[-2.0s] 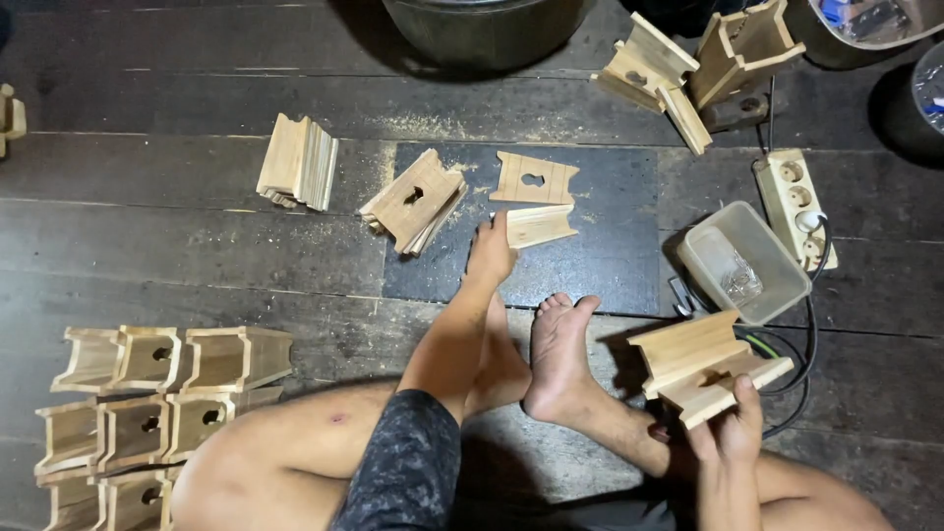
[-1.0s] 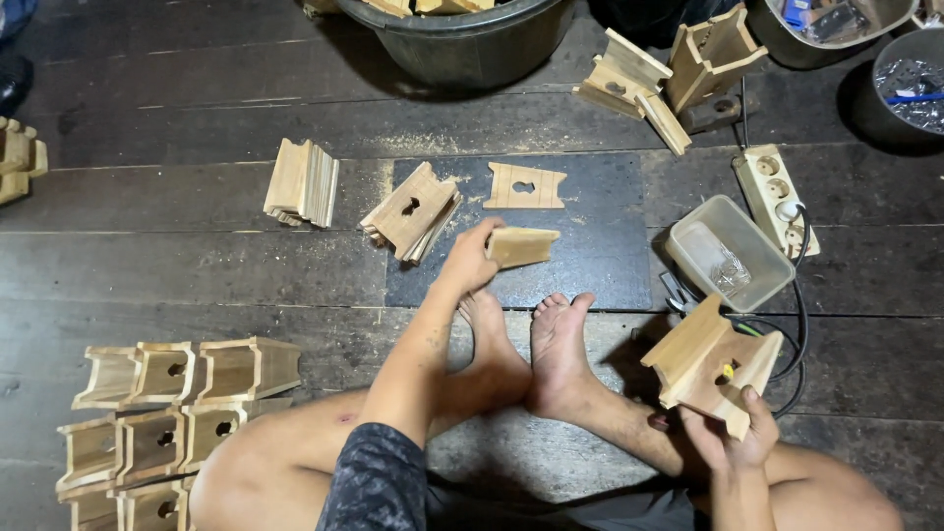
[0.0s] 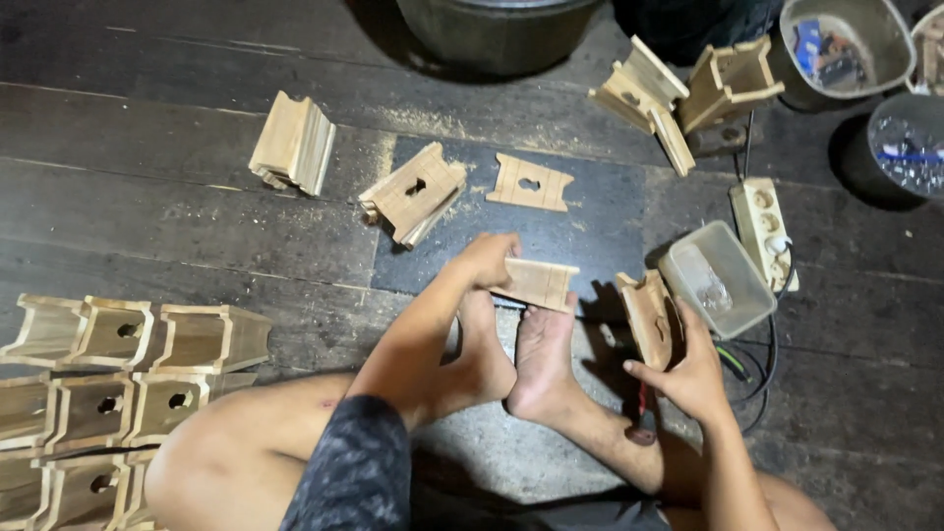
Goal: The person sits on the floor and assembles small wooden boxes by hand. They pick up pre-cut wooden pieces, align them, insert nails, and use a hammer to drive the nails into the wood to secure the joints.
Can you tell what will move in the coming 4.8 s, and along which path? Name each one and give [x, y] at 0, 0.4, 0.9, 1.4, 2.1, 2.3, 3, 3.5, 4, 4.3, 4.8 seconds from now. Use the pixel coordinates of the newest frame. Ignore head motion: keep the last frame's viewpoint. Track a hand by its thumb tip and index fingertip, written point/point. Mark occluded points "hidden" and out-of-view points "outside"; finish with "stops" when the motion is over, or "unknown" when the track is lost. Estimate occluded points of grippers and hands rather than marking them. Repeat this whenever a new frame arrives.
partly assembled wooden box with keyhole cutout: [649, 319] [545, 258] [541, 262] stops
left hand: [510, 290]/[515, 258] [504, 285]/[503, 252] [501, 286]/[502, 271] [499, 285]/[498, 275] [502, 285]/[496, 267] [497, 285]/[494, 268] [543, 290]/[548, 269] [540, 296]/[545, 271] [537, 300]/[542, 277] stops
right hand: [624, 369]/[677, 295] [555, 309]/[548, 231] [566, 291]/[573, 266] [572, 298]/[581, 271] [575, 297]/[580, 282] stops

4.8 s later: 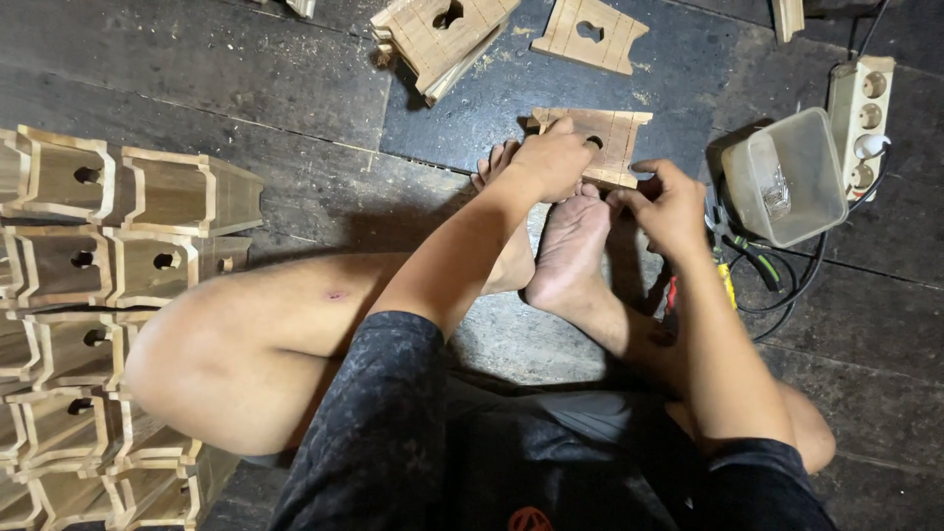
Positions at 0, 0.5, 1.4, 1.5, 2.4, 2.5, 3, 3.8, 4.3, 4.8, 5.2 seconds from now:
small metal nail: hidden hidden hidden hidden [687, 185] [646, 179] hidden hidden hidden hidden [644, 176]
right hand: [622, 192]/[633, 165] [771, 213]/[767, 199] [762, 189]/[765, 196] [764, 185]/[768, 196] [694, 168]/[723, 165] [658, 168]/[684, 165] [630, 165]/[649, 165] [626, 168]/[646, 170] [630, 170]/[648, 162] [655, 174]/[659, 164] [650, 176]/[667, 170]

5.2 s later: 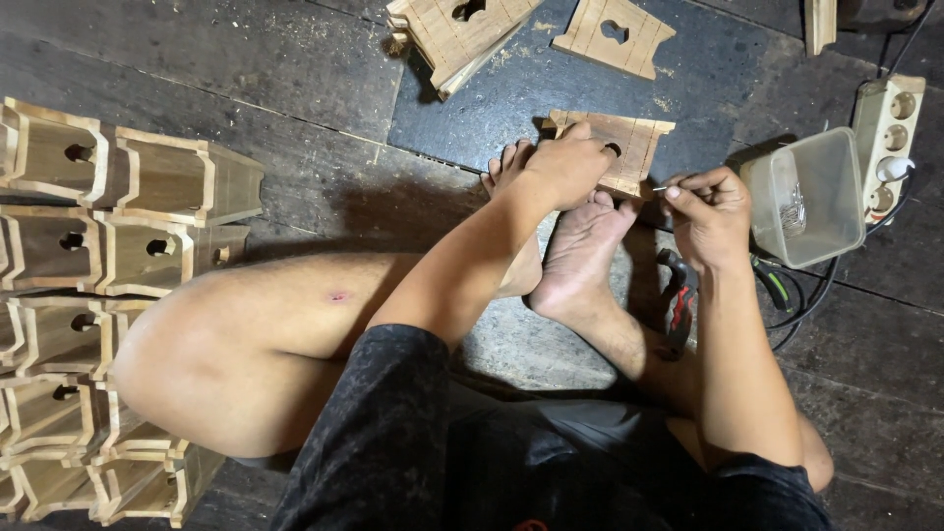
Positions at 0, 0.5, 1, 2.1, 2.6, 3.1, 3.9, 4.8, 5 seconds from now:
claw hammer with red and black handle: [680, 302] [680, 302] [680, 302] [680, 302] [680, 302] [682, 299] [668, 223] [672, 231] [677, 226]
left hand: [590, 193]/[602, 166] [591, 191]/[604, 164] [589, 193]/[602, 165] [594, 185]/[602, 169] [587, 196]/[602, 164] [592, 189]/[603, 169] [599, 185]/[611, 168] [598, 178]/[603, 178] [602, 169]/[602, 179]
right hand: [668, 190]/[687, 185] [665, 192]/[695, 181] [675, 222]/[727, 184] [639, 186]/[642, 163] [633, 193]/[632, 164] [660, 299]/[693, 294] [656, 241]/[652, 198] [656, 247]/[652, 200] [658, 245]/[669, 216]

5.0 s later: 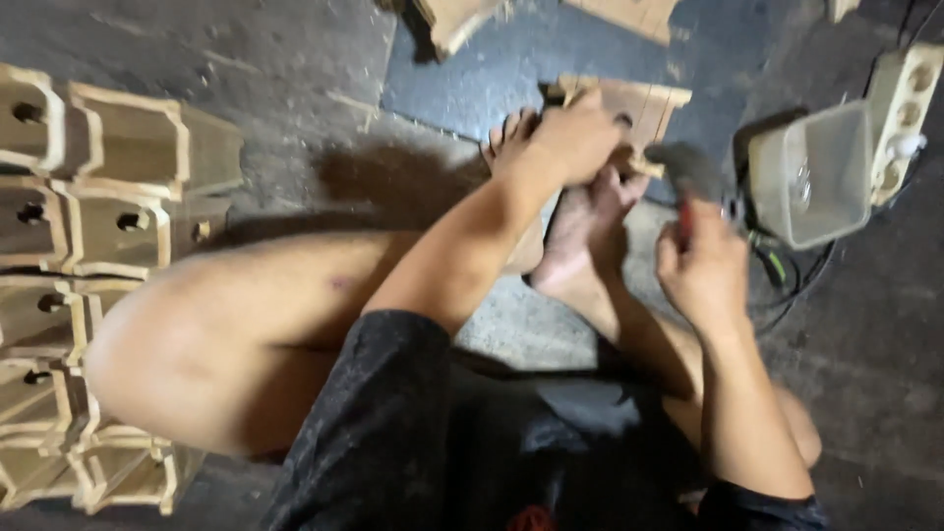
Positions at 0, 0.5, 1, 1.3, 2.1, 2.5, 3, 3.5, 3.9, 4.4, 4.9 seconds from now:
partly assembled wooden box with keyhole cutout: [621, 124] [622, 126] [612, 145] [611, 139] [619, 129] [623, 126] [621, 124] [622, 124] [616, 130] [603, 148] [613, 119]
claw hammer with red and black handle: [687, 207] [716, 228] [681, 225] [680, 221] [694, 255] [668, 211] [699, 228] [709, 226] [684, 213] [672, 233] [684, 226]
left hand: [608, 143]/[608, 153] [608, 149]/[609, 150] [608, 169]/[604, 172] [608, 159]/[602, 165] [582, 153]/[604, 150] [589, 158]/[605, 154] [601, 149]/[606, 147] [596, 165]/[593, 172] [604, 160]/[592, 169] [592, 179]/[597, 164] [599, 139]/[594, 150]
right hand: [666, 226]/[680, 195] [691, 240]/[723, 195] [654, 250]/[670, 224] [666, 242]/[679, 230] [668, 295]/[709, 235] [654, 242]/[670, 188] [670, 247]/[700, 233] [682, 241]/[696, 230] [657, 248]/[684, 206] [646, 266]/[672, 236] [660, 251]/[679, 237]

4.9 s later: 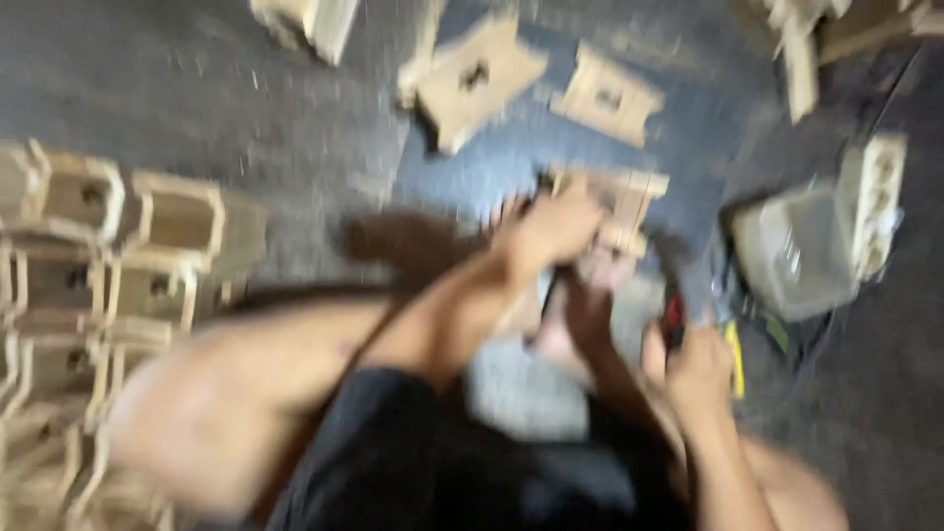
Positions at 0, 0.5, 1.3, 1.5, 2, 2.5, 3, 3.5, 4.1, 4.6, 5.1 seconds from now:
claw hammer with red and black handle: [676, 304] [673, 319] [675, 362] [675, 362] [675, 362] [675, 362] [675, 362] [675, 362] [675, 362] [699, 348] [602, 268]
left hand: [593, 224]/[590, 233] [587, 252]/[591, 246] [536, 232]/[548, 205] [539, 232]/[545, 201] [537, 225]/[542, 217] [541, 223]/[538, 224] [556, 229]/[542, 223] [561, 231]/[543, 220] [569, 235]/[566, 211] [573, 228]/[571, 223] [568, 228]/[571, 222]
right hand: [656, 327]/[673, 314] [655, 335]/[681, 290] [783, 301]/[767, 282] [776, 277]/[767, 276] [776, 266]/[779, 262] [813, 284]/[821, 266] [621, 234]/[625, 215] [584, 224]/[585, 209] [622, 265]/[657, 255] [675, 362]/[684, 355] [583, 294]/[600, 249]

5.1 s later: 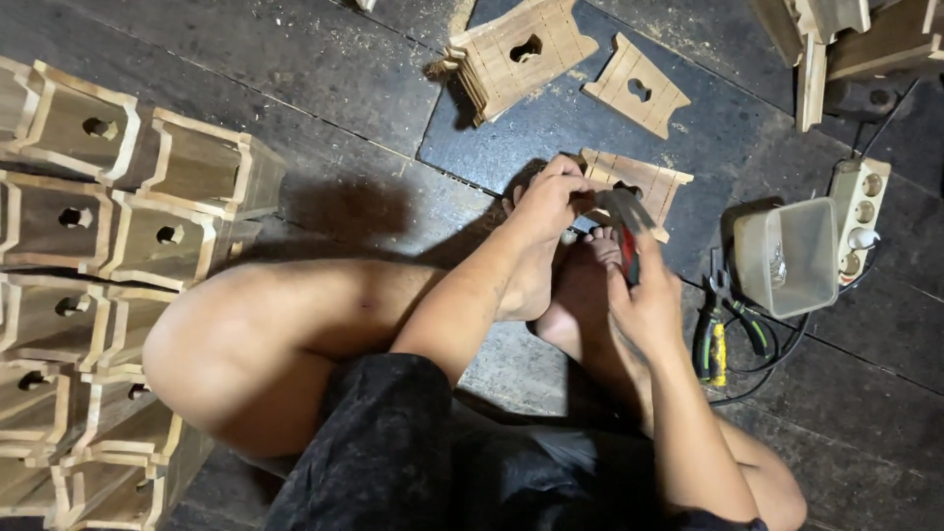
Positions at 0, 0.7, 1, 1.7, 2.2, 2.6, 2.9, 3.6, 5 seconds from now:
partly assembled wooden box with keyhole cutout: [628, 193] [630, 190] [629, 184] [630, 191] [625, 173] [637, 202] [629, 185] stops
claw hammer with red and black handle: [628, 243] [653, 240] [648, 236] [625, 237] [618, 224] [640, 245] [621, 243] [659, 347] [659, 347]
left hand: [590, 203]/[593, 196] [572, 201]/[581, 188] [578, 185]/[576, 191] [577, 186]/[580, 189] [572, 174]/[588, 161] [584, 222]/[590, 202] [609, 174]/[620, 157] [604, 174]/[579, 132] [555, 199]/[586, 151]
right hand: [609, 267]/[631, 225] [633, 270]/[663, 225] [625, 264]/[653, 226] [608, 259]/[627, 217] [605, 246]/[619, 201] [616, 273]/[631, 263] [606, 257]/[614, 232] [783, 305]/[793, 284] [765, 262]/[771, 261]

